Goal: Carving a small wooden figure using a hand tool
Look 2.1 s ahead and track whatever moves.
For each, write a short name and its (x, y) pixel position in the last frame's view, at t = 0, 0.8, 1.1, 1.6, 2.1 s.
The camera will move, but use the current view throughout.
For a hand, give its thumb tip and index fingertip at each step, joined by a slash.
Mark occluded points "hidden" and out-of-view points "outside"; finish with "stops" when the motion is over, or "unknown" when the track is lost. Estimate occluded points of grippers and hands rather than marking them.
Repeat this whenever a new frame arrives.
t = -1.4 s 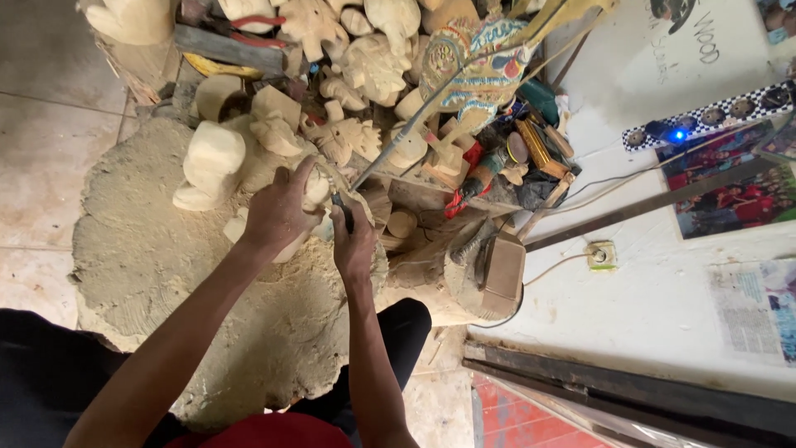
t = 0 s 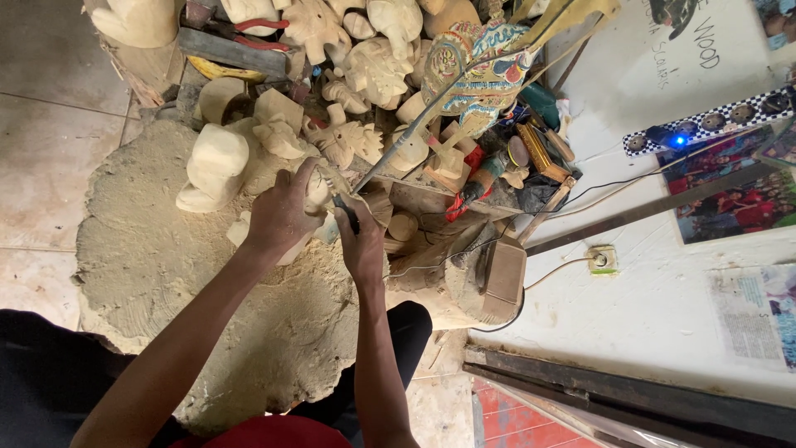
right hand: (335, 212)/(337, 201) (325, 208)/(326, 197) (330, 198)/(333, 187) stops

